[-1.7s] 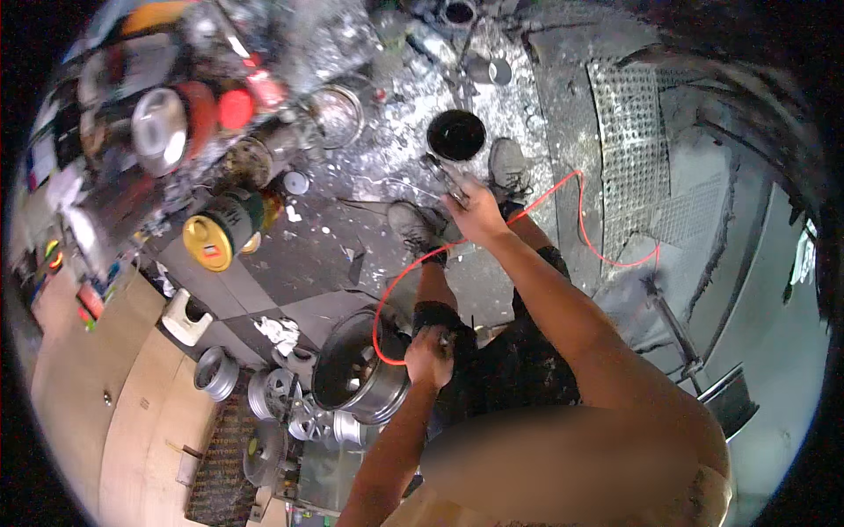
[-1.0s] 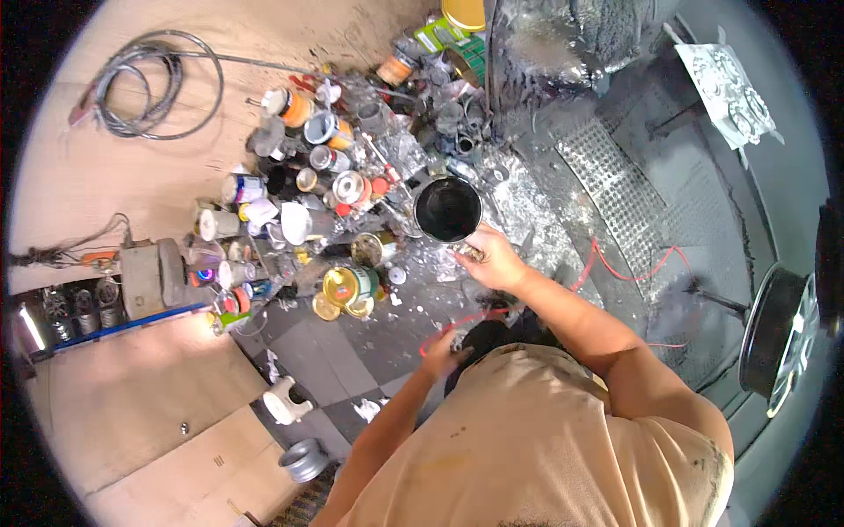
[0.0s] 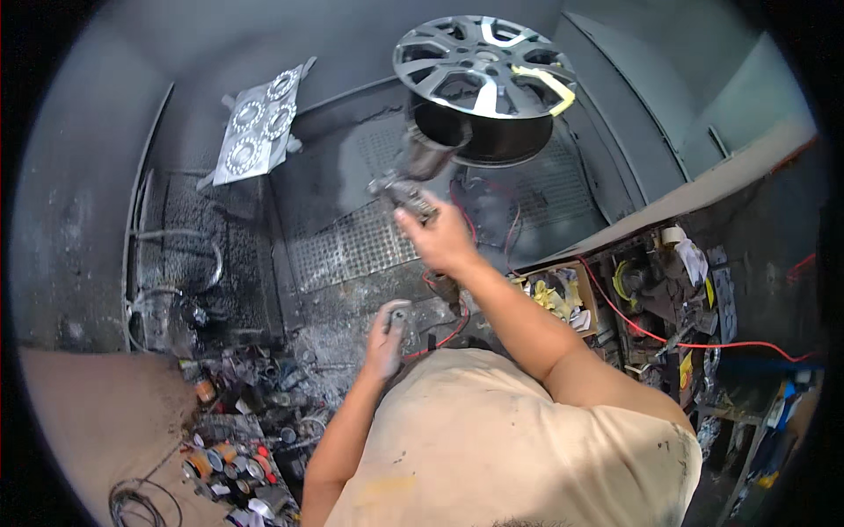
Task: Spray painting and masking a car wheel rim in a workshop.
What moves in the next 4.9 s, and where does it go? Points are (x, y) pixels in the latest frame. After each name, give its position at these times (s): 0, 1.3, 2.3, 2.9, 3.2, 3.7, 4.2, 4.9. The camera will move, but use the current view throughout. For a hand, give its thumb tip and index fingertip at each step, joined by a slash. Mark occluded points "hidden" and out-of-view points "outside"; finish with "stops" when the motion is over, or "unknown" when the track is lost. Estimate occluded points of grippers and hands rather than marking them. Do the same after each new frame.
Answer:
metal spray gun with paint cup: (414, 178) (584, 146) (574, 107) (581, 103) (576, 103) (593, 125) (453, 156) (254, 314)
red air hose: (455, 329) (446, 228) (513, 115) (527, 105) (517, 112) (521, 218) (477, 223) (358, 340)
left hand: (401, 319)/(406, 307) (502, 274)/(504, 290) (490, 90)/(510, 81) (536, 95)/(575, 82) (548, 101)/(591, 87) (457, 135)/(467, 121) (410, 260)/(402, 224) (272, 382)/(261, 376)
right hand: (396, 216)/(398, 193) (546, 160)/(557, 146) (544, 120)/(554, 118) (550, 112)/(566, 126) (551, 114)/(564, 124) (567, 124)/(576, 116) (413, 165)/(435, 145) (289, 377)/(285, 341)

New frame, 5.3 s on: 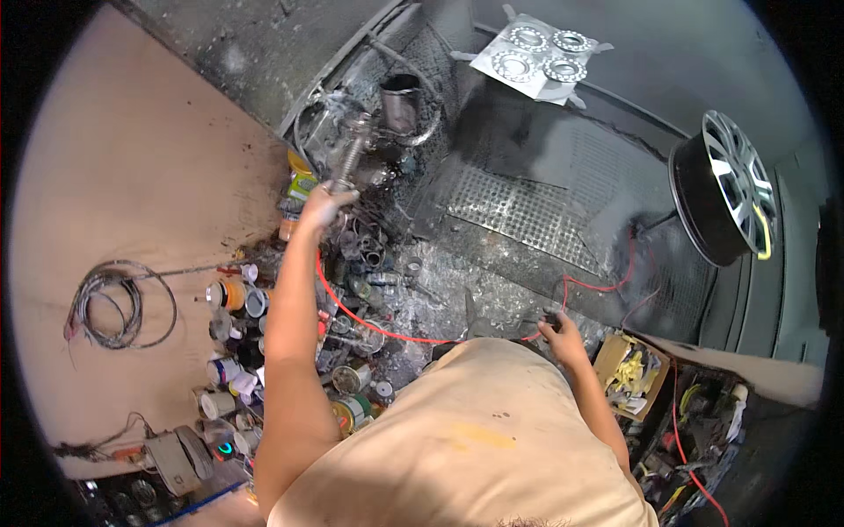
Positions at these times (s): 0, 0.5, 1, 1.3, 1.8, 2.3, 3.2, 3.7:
metal spray gun with paint cup: (373, 124) (346, 111) (339, 125) (343, 115) (360, 133) hidden hidden hidden
red air hose: (425, 340) (433, 306) (507, 319) (510, 313) (544, 271) stops
left hand: (355, 194)/(349, 190) (329, 170)/(326, 171) (320, 156)/(319, 155) (331, 162)/(308, 160) (384, 221)/(384, 213) (475, 315)/(479, 309) (572, 377)/(572, 371) (578, 360)/(576, 354)
right hand: (538, 325)/(544, 313) (556, 365)/(563, 359) (553, 354)/(563, 351) (545, 359)/(554, 356) (539, 356)/(549, 348) (636, 425)/(634, 427) (672, 478)/(668, 483) (667, 486)/(666, 487)

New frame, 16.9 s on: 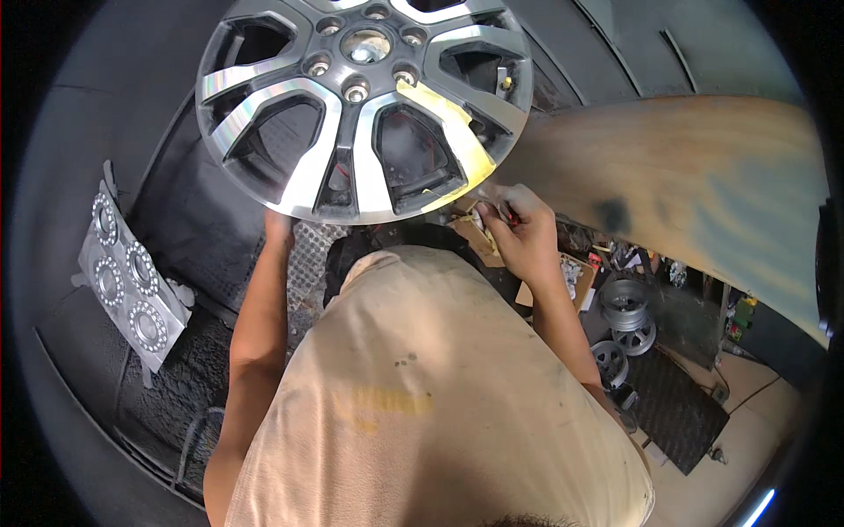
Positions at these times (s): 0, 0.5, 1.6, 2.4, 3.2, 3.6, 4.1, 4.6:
metal spray gun with paint cup: hidden hidden (272, 513) (272, 513) outside (269, 464) (366, 418) (554, 340)
red air hose: hidden (439, 312) (439, 312) (439, 312) (363, 523) (390, 422) (423, 365) (517, 340)
silver and gray wheel rim with yellow tape: (365, 79) (392, 79) (361, 68) stops
small red utility knife: (501, 211) (538, 261) (641, 175) hidden hidden hidden hidden hidden
left hand: (282, 194)/(292, 193) (452, 202)/(444, 188) (456, 294)/(453, 285) (387, 397)/(383, 398) (293, 494)/(295, 490) (333, 430)/(331, 430) (413, 366)/(404, 345) (509, 335)/(519, 304)
right hand: (486, 213)/(492, 200) (531, 266)/(532, 257) (638, 179)/(633, 173) (461, 259)/(462, 249) (362, 425)/(349, 414) (289, 452)/(277, 426) (375, 414)/(359, 390) (509, 359)/(502, 313)

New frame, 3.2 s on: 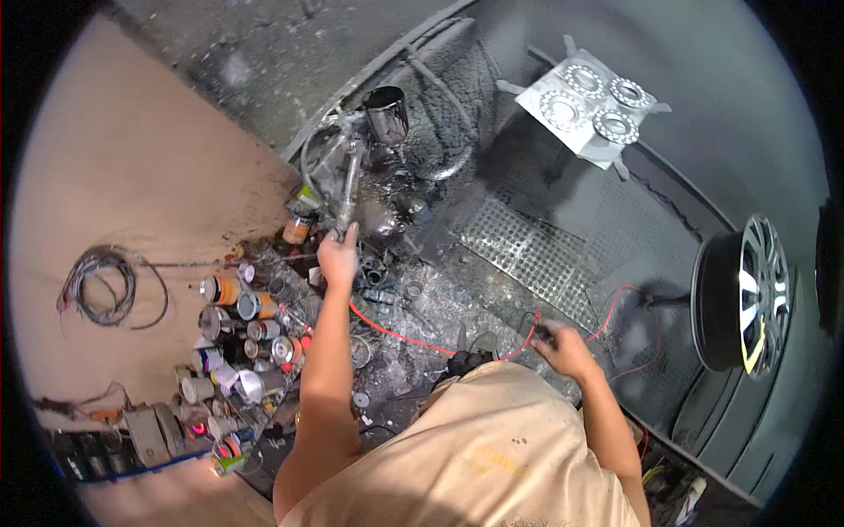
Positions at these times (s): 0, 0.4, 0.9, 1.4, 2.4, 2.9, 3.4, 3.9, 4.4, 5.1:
metal spray gun with paint cup: (363, 134) (603, 225) (722, 331) (758, 408) hidden hidden (813, 354) hidden (808, 347) (814, 344)
red air hose: (429, 348) (554, 374) (625, 390) (639, 458) (693, 376) (719, 315) (728, 314) (702, 278) (689, 270) (695, 263)
left hand: (357, 225)/(351, 229) (520, 306)/(513, 304) (642, 378)/(651, 366) (682, 434)/(695, 429) (736, 371)/(734, 370) (732, 340)/(725, 349) (743, 335)/(732, 348) (759, 322)/(751, 331) (771, 367)/(745, 378) (776, 362)/(747, 375)
right hand: (535, 342)/(540, 326) (551, 249)/(571, 240) (684, 344)/(684, 330) (731, 409)/(740, 393) (774, 371)/(767, 386) (773, 339)/(766, 356) (776, 339)/(767, 357) (775, 343)/(762, 355) (778, 328)/(765, 339) (776, 334)/(766, 348)

